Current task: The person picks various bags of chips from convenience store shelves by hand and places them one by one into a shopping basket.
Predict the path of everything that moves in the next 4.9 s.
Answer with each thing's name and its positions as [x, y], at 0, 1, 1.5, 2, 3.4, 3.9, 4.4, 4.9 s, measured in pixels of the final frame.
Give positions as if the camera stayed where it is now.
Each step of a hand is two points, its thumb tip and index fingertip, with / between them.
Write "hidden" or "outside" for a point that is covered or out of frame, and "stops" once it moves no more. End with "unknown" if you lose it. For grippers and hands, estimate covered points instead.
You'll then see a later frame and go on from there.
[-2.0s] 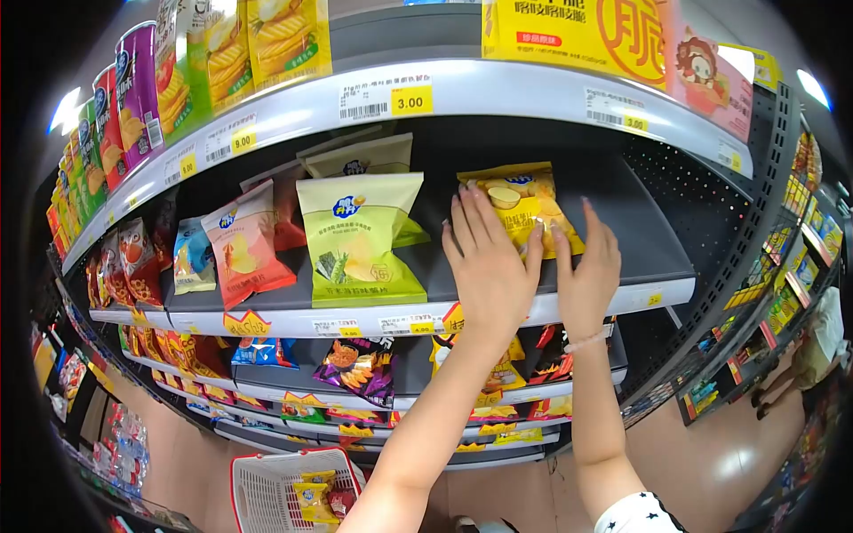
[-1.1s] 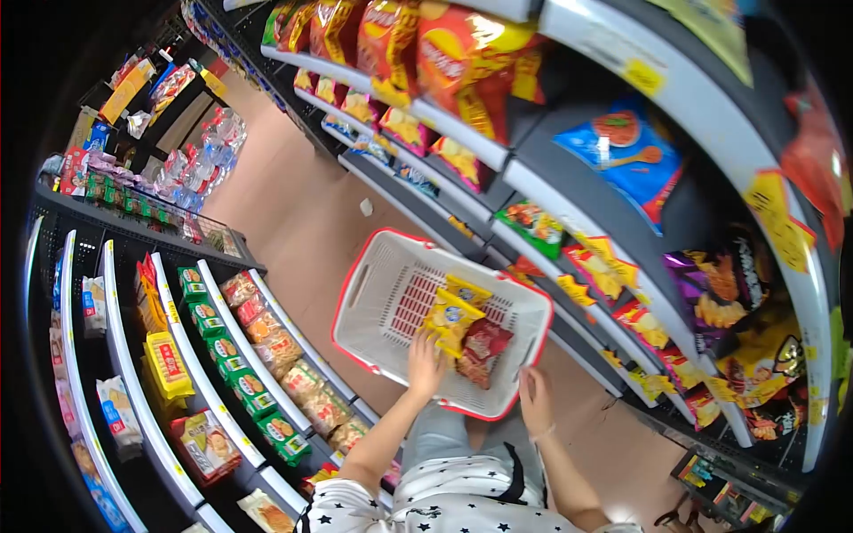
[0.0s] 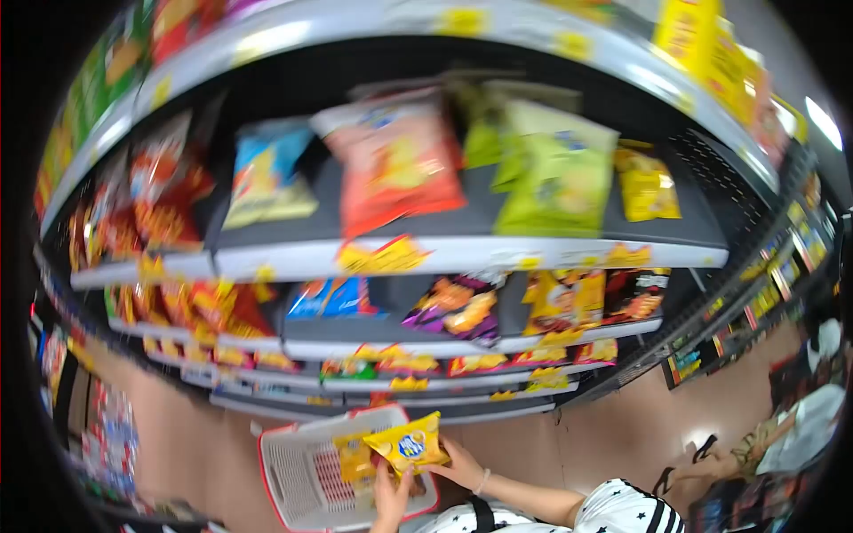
yellow chip bag: [409, 445] [669, 179] [632, 174] stops
orange-yellow chip bag: [355, 457] [355, 457] [355, 457] [355, 457] [480, 397] [666, 187] [662, 186] [650, 176]
left hand: [411, 472]/[390, 457] [653, 207]/[640, 181] [583, 362]/[589, 351] [376, 496]/[363, 492] [489, 450]/[474, 431] [657, 224]/[655, 198] [654, 223]/[651, 197] [446, 475]/[441, 462]
right hand: [425, 466]/[431, 433] [664, 210]/[685, 194] [651, 333]/[667, 323] [398, 493]/[396, 486] [521, 420]/[523, 401] [682, 238]/[693, 227] [683, 235]/[689, 216] [554, 422]/[558, 407]

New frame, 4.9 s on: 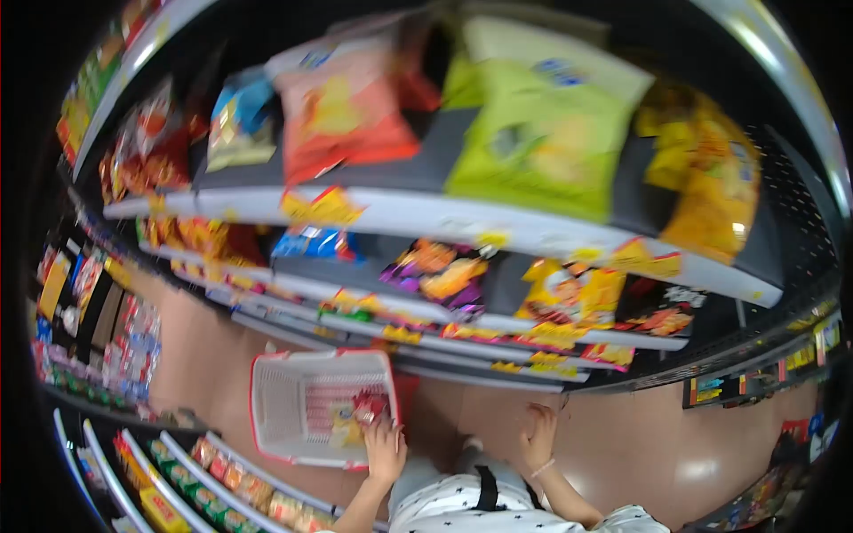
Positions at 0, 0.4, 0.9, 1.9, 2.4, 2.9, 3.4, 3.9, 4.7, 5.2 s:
cream chip bag: [346, 426] [346, 426] [347, 422] [750, 260] [735, 173] [724, 194] stops
red rice cracker bag: [371, 406] [371, 406] [371, 406] [371, 406] [371, 406] [371, 406] [371, 412] [352, 407] [641, 406] [775, 216]
left hand: [401, 439]/[399, 426] [339, 430]/[326, 424] [353, 432]/[344, 434] [704, 310]/[716, 257] [703, 211]/[699, 171] [504, 409]/[508, 393] [359, 428]/[346, 416] [350, 418]/[340, 404] [633, 438]/[624, 394] [788, 253]/[782, 211]
right hand: [528, 421]/[537, 406] [357, 433]/[358, 426] [346, 446]/[352, 441] [733, 309]/[753, 286] [737, 220]/[745, 209] [716, 329]/[727, 311] [359, 423]/[373, 413] [350, 412]/[354, 406] [625, 439]/[645, 405] [793, 231]/[806, 219]

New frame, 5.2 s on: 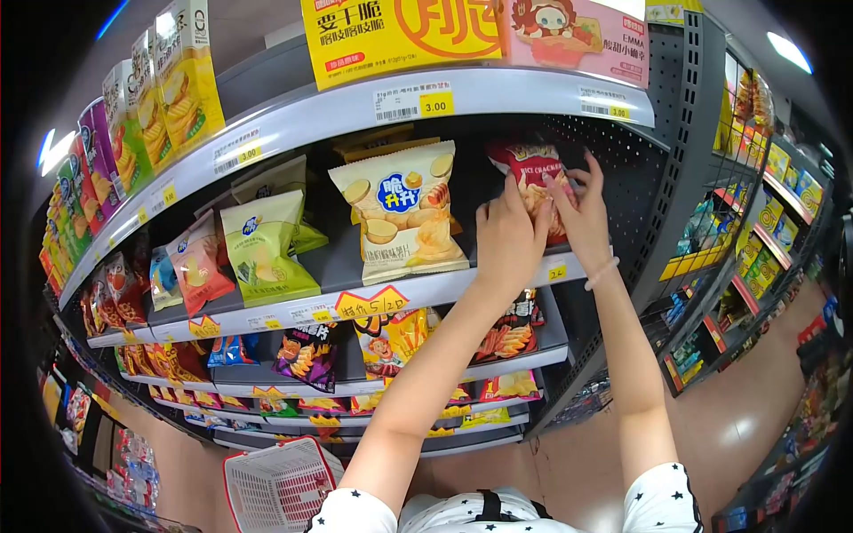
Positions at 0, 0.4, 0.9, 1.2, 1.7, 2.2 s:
red rice cracker bag: [536, 184] [534, 186] hidden hidden hidden [517, 207]
red rice cracker bag: [327, 493] [327, 493] [327, 493] [327, 493] [330, 493] [291, 483]
left hand: [548, 208]/[517, 178] [546, 210]/[524, 173] [333, 478]/[329, 469] [326, 500]/[322, 506] [334, 507]/[329, 505] [293, 496]/[287, 498]
right hand: [552, 182]/[584, 156] [578, 180]/[597, 166] [423, 466]/[425, 460] [299, 500]/[299, 490] [317, 512]/[324, 509] [297, 493]/[306, 478]

